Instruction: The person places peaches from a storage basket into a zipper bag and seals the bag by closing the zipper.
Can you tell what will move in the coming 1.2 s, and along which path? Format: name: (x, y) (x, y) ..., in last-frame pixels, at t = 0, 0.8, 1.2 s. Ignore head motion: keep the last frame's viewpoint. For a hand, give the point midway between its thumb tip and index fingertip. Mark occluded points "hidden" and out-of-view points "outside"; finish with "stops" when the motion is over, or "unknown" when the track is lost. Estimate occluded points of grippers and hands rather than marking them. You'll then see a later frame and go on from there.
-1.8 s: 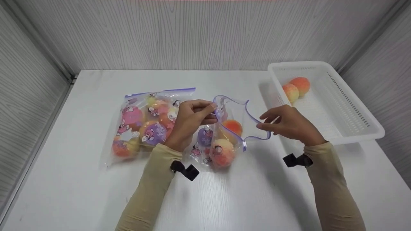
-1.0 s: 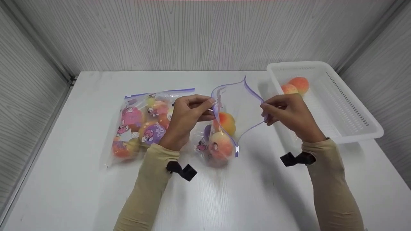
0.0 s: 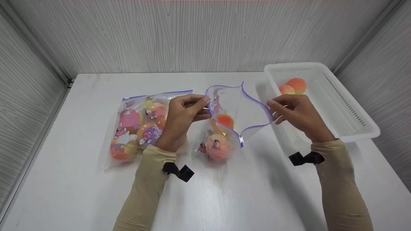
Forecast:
right hand: (266, 101) (293, 84) (287, 92)

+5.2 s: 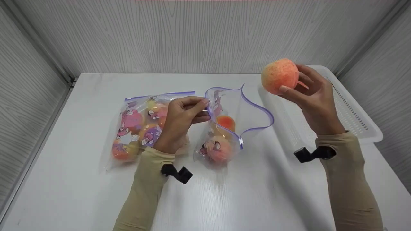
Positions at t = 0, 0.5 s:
orange-yellow peach: (280, 76) (258, 90)
right hand: (281, 77) (260, 89)

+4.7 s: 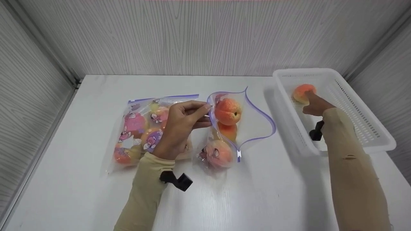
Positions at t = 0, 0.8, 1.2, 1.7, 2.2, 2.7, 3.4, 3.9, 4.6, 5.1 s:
orange-red peach: (303, 94) (303, 94) (303, 96) (303, 99) (303, 103) (304, 107) (309, 116) (313, 102) (310, 75) (292, 79)

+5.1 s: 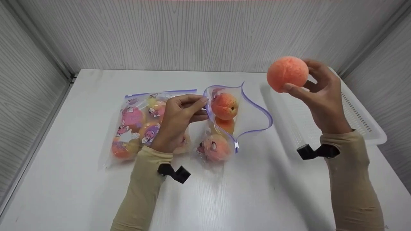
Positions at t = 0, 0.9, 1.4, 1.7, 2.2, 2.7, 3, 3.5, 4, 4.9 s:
clear zipper bag with purple seal: (227, 126) (227, 126) (227, 126) (226, 126) (226, 128) (223, 128) (223, 128) (223, 126) (227, 123) (230, 115)
orange-red peach: (288, 74) (256, 94) (251, 99) (248, 100) (229, 113) (229, 114) (230, 114) (231, 110) (224, 104) (208, 108)
right hand: (287, 74) (257, 93) (251, 96) (249, 97) (254, 94) (237, 125) (231, 135) (239, 130) (248, 122) (261, 107)

